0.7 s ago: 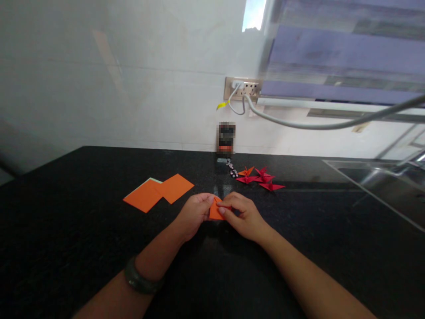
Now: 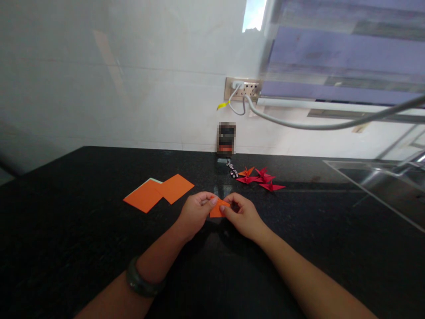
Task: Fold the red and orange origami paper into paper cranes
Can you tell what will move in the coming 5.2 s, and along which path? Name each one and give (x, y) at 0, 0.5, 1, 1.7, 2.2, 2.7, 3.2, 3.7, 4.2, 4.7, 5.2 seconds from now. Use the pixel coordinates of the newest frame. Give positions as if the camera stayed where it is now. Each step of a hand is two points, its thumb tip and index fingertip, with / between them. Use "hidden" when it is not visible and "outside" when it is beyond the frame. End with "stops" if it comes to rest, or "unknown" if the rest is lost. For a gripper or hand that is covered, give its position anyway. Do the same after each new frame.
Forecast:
folded orange origami paper: (218, 208) (217, 208) (217, 210) (219, 211) (222, 209) (225, 216) (216, 198) (218, 199) (222, 198) stops
left hand: (221, 199)/(219, 201) (223, 203)/(219, 203) (218, 195)/(220, 206) (220, 201)/(222, 205) (220, 201)/(220, 206) (226, 213)/(226, 216) (217, 198)/(219, 200) (219, 200)/(221, 203) (221, 203)/(225, 205) (225, 208)/(228, 203) (223, 205)/(227, 203)
right hand: (222, 207)/(223, 207) (221, 206)/(225, 211) (221, 208)/(226, 213) (223, 206)/(221, 213) (227, 202)/(226, 210) (226, 204)/(223, 201) (223, 209)/(217, 206) (224, 207)/(218, 206) (228, 200)/(226, 204) stops

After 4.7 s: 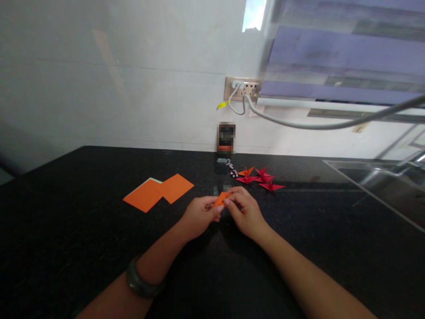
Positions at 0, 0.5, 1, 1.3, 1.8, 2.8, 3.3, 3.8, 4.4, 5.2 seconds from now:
left hand: (225, 208)/(228, 202) (223, 205)/(227, 203) (223, 206)/(227, 205) (223, 207)/(227, 204) (222, 205)/(225, 202) (220, 203)/(217, 213) stops

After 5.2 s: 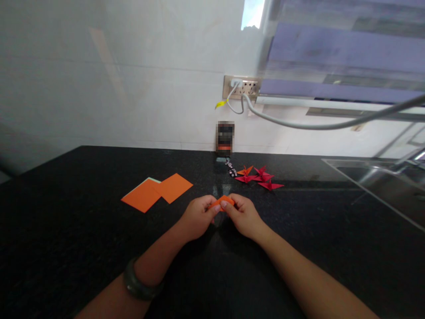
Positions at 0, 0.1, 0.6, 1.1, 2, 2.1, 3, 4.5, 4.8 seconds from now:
left hand: (221, 207)/(218, 213) (220, 207)/(217, 215) (219, 201)/(215, 209) (219, 200)/(217, 208) (216, 198)/(214, 209) (216, 199)/(214, 208) (218, 201)/(214, 202) (217, 201)/(214, 204) (218, 203)/(217, 204)

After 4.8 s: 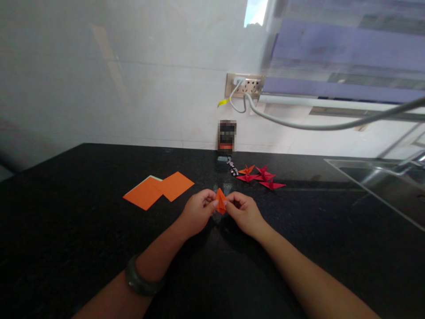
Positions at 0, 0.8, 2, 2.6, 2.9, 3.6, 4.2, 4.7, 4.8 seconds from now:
folded orange origami paper: (221, 202) (221, 204) (221, 203) (220, 204) (221, 204) (221, 204) (220, 209) stops
left hand: (219, 202)/(219, 203) (220, 205)/(220, 213) (219, 203)/(219, 211) (219, 200)/(220, 210) (218, 201)/(220, 210) (219, 200)/(218, 210) (220, 199)/(220, 207) (219, 200)/(219, 211) (220, 200)/(219, 211)
right hand: (224, 203)/(224, 207) (226, 205)/(224, 210) (223, 203)/(223, 207) (221, 203)/(220, 200) (220, 205)/(216, 202) (219, 204)/(223, 204) (221, 204)/(223, 213) (221, 203)/(222, 208) (222, 202)/(224, 208)

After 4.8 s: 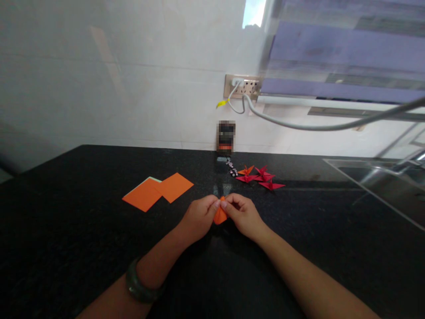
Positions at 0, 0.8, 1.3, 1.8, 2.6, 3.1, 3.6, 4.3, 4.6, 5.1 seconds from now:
left hand: (219, 201)/(219, 212) (221, 207)/(222, 217) (218, 203)/(220, 214) (220, 203)/(222, 213) (224, 210)/(219, 217) (223, 210)/(217, 218) (226, 214)/(216, 220) (224, 207)/(219, 221) (223, 207)/(220, 221) (223, 213)/(220, 219)

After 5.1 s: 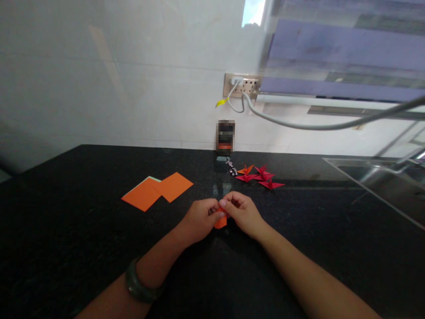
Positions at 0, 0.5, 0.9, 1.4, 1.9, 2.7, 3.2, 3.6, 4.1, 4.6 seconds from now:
folded orange origami paper: (221, 217) (222, 218) (223, 214) (218, 201) (221, 201) (212, 198) (214, 197) (216, 199) (222, 203) (227, 210)
left hand: (223, 212)/(219, 218) (224, 213)/(221, 219) (223, 212)/(220, 221) (219, 202)/(217, 210) (221, 199)/(216, 215) (214, 193)/(213, 207) (218, 197)/(216, 206) (218, 197)/(216, 209) (222, 203)/(218, 217) (227, 210)/(221, 224)
right hand: (220, 202)/(223, 206) (220, 204)/(226, 211) (222, 200)/(226, 206) (217, 205)/(220, 213) (220, 205)/(224, 217) (214, 215)/(220, 221) (216, 209)/(224, 217) (218, 204)/(220, 212) (221, 199)/(224, 210) (223, 200)/(226, 211)

